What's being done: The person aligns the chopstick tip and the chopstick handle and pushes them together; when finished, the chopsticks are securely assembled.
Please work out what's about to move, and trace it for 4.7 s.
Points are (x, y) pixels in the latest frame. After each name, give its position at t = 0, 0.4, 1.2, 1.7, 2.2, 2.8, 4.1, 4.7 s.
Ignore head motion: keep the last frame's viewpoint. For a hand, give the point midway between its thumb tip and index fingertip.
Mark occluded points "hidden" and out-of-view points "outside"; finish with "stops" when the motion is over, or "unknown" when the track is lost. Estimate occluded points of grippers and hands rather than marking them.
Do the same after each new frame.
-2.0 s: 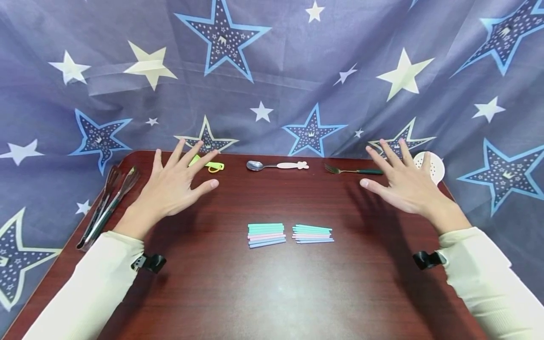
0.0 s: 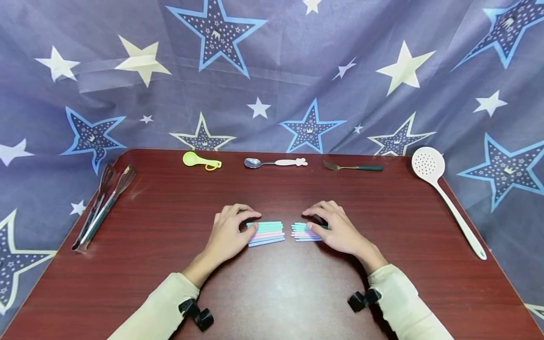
teal chopstick handle: (264, 223) (265, 223) (263, 223) (263, 216) (266, 206) (268, 210) (268, 216) (266, 217)
teal chopstick tip: (309, 225) (311, 225) (313, 225) (319, 214) (313, 206) (308, 209) (303, 214) (301, 216)
left hand: (254, 220) (257, 224) (257, 223) (257, 214) (260, 205) (263, 209) (267, 215) (267, 217)
right hand: (300, 220) (301, 224) (302, 223) (305, 212) (299, 205) (295, 210) (292, 217) (290, 217)

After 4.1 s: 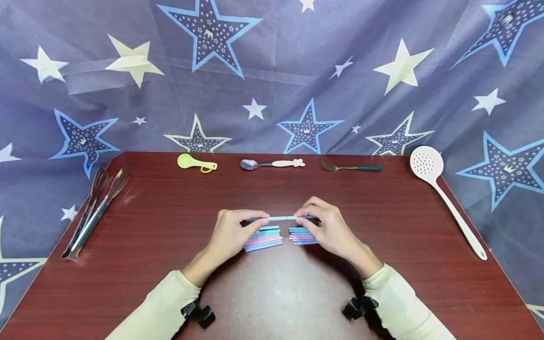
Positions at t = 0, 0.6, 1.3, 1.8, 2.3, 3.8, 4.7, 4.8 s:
teal chopstick handle: (264, 219) (263, 220) (257, 220) (225, 206) (207, 195) (202, 192) stops
teal chopstick tip: (300, 217) (299, 218) (295, 219) (263, 204) (242, 190) (234, 184) stops
left hand: (264, 218) (264, 221) (256, 219) (223, 205) (206, 193) (244, 211) (256, 229) (256, 229)
right hand: (289, 219) (288, 220) (287, 220) (296, 219) (298, 228) stops

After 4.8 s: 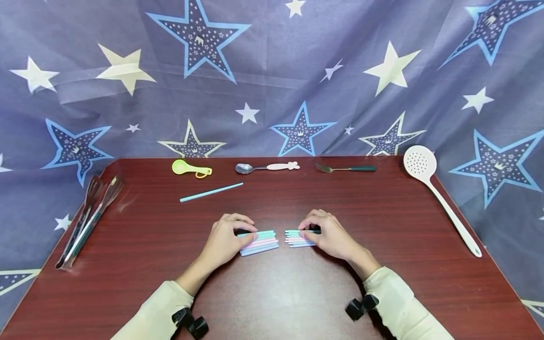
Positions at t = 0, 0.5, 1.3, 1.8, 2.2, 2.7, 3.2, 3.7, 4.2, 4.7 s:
teal chopstick handle: (257, 232) (255, 232) (256, 223) (258, 225) (260, 226) (260, 228) (260, 230) (260, 230) (259, 229) (234, 218)
teal chopstick tip: (303, 231) (303, 230) (303, 222) (298, 222) (298, 224) (298, 225) (296, 227) (295, 228) (296, 226) (271, 211)
left hand: (252, 233) (251, 230) (252, 222) (255, 224) (256, 225) (258, 226) (259, 229) (259, 229) (257, 227) (232, 216)
right hand: (294, 232) (294, 230) (293, 222) (289, 223) (288, 225) (287, 226) (286, 228) (285, 228) (288, 225) (298, 219)

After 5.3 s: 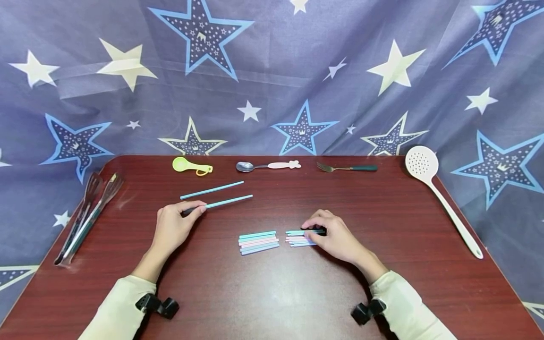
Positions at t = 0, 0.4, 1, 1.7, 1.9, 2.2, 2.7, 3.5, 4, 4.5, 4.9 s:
teal chopstick tip: (236, 199) (230, 198) (231, 195) stops
teal chopstick handle: (258, 234) (258, 234) (258, 234) (258, 234) (258, 234) (258, 234) (258, 234) (255, 235) (253, 231) (250, 219) (255, 214)
teal chopstick tip: (303, 231) (303, 231) (303, 231) (303, 231) (303, 231) (303, 231) (303, 231) (303, 233) (305, 227) (304, 218) (297, 213)
left hand: (201, 205) (196, 205) (198, 201) (196, 198) (198, 197) (225, 209) (249, 235) (248, 235) (246, 230) (241, 220) (246, 215)
right hand: (298, 231) (298, 231) (298, 231) (298, 231) (299, 231) (299, 231) (298, 232) (298, 232) (300, 226) (298, 218) (292, 213)

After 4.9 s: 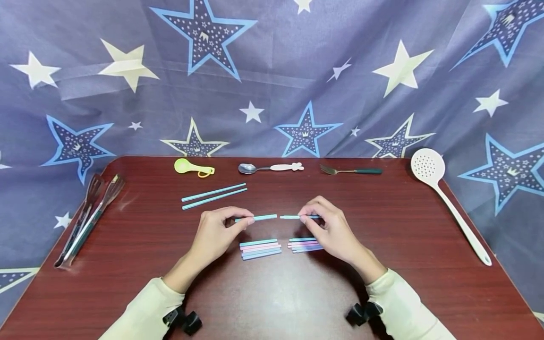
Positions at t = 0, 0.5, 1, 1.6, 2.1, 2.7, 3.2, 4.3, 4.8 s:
left hand: (248, 219) (251, 223) (250, 223) (250, 223) (251, 223) (255, 227) stops

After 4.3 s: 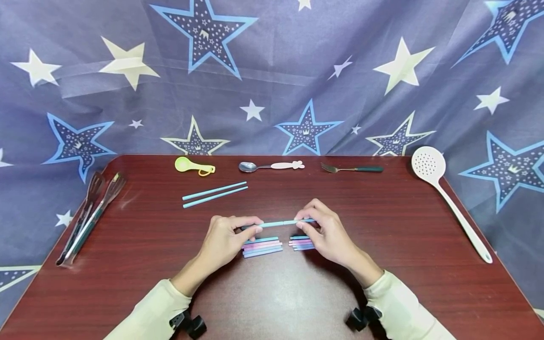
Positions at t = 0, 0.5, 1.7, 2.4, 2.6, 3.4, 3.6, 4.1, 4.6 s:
teal chopstick handle: (262, 226) (261, 226) (231, 219) (206, 209) (204, 209) stops
teal chopstick tip: (298, 222) (297, 222) (271, 217) (240, 201) (238, 199) (233, 196) stops
left hand: (257, 226) (257, 227) (227, 220) (202, 207) (200, 208) (197, 207) (198, 206) (241, 226) (256, 240)
right hand: (291, 222) (289, 222) (299, 224) (304, 234) stops

